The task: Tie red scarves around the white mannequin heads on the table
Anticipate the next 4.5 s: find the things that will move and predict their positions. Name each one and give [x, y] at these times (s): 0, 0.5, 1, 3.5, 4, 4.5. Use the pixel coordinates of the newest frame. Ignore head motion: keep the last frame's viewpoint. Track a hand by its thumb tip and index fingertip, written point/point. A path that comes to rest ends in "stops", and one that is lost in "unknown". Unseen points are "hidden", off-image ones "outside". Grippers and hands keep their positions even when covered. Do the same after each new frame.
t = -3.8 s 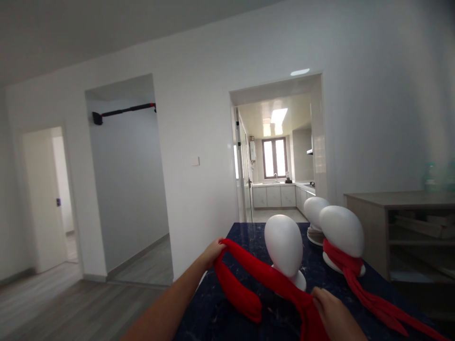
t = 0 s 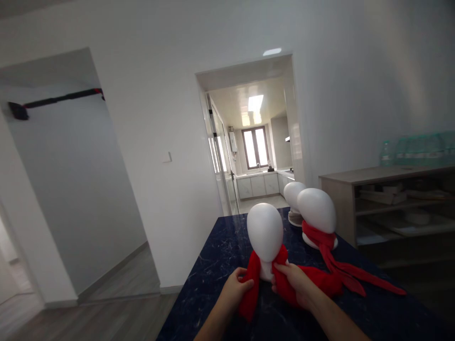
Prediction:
bright red scarf: [282, 275] [280, 273] [280, 272] hidden [272, 271] [273, 274]
left hand: [255, 282]/[250, 274] [253, 300]/[252, 294] [234, 267]/[234, 272] unknown

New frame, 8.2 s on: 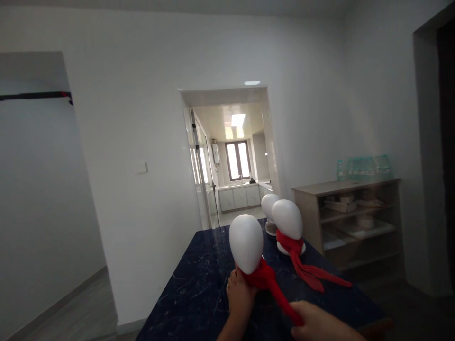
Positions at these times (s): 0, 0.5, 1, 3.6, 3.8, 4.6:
white mannequin head: [246, 247] [252, 248] [259, 248] hidden [319, 247] [319, 247]
bright red scarf: [266, 279] [290, 286] [320, 294] hidden [311, 267] [311, 267]

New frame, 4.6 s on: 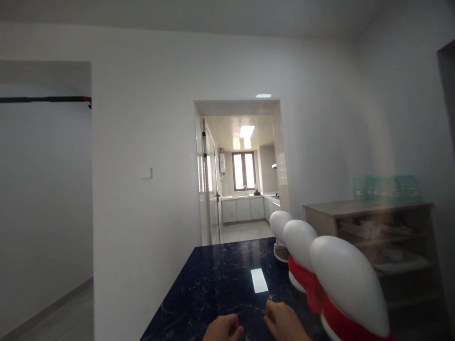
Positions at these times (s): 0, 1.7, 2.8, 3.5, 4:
white mannequin head: [348, 288] [348, 289] [281, 302] [233, 266] [235, 264]
bright red scarf: [345, 325] [347, 325] outside [247, 310] [245, 310]
left hand: [239, 330]/[238, 337] [239, 324]/[238, 333] outside/[270, 314] [231, 295]/[227, 279] [242, 308]/[243, 296]
right hand: [270, 319]/[267, 320] [360, 330]/[354, 302] unknown

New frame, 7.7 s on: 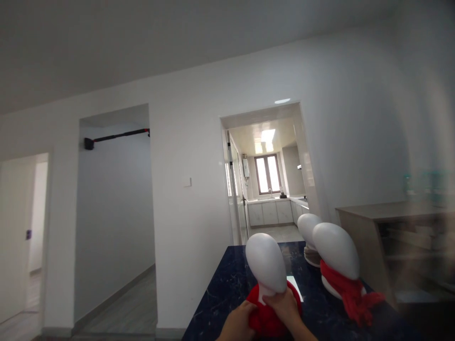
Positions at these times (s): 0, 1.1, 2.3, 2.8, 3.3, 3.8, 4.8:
white mannequin head: [267, 266] [256, 260] hidden [229, 245] stops
bright red scarf: [264, 319] [295, 300] [255, 290] [271, 301] [260, 290] [258, 281] [244, 285]
left hand: [254, 335]/[262, 314] [269, 285]/[260, 271] unknown
right hand: [267, 298]/[271, 291] [271, 307]/[269, 274] [284, 308]/[284, 284] [280, 301]/[276, 293] [289, 283]/[285, 272] [279, 294]/[275, 283] [343, 292]/[349, 295]

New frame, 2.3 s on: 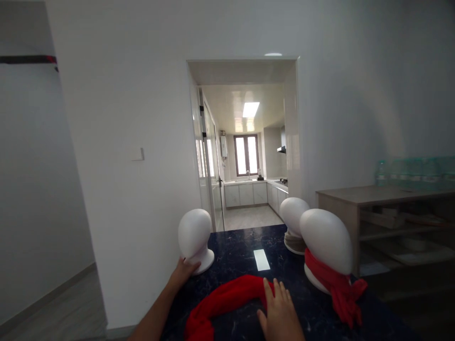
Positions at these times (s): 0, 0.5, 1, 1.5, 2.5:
bright red scarf: [229, 296] [249, 312] [237, 306] [234, 283] [214, 299]
right hand: [264, 314]/[265, 282] [260, 309]/[256, 299] [274, 288]/[268, 272] [260, 301]/[254, 284] [333, 290]/[339, 292]

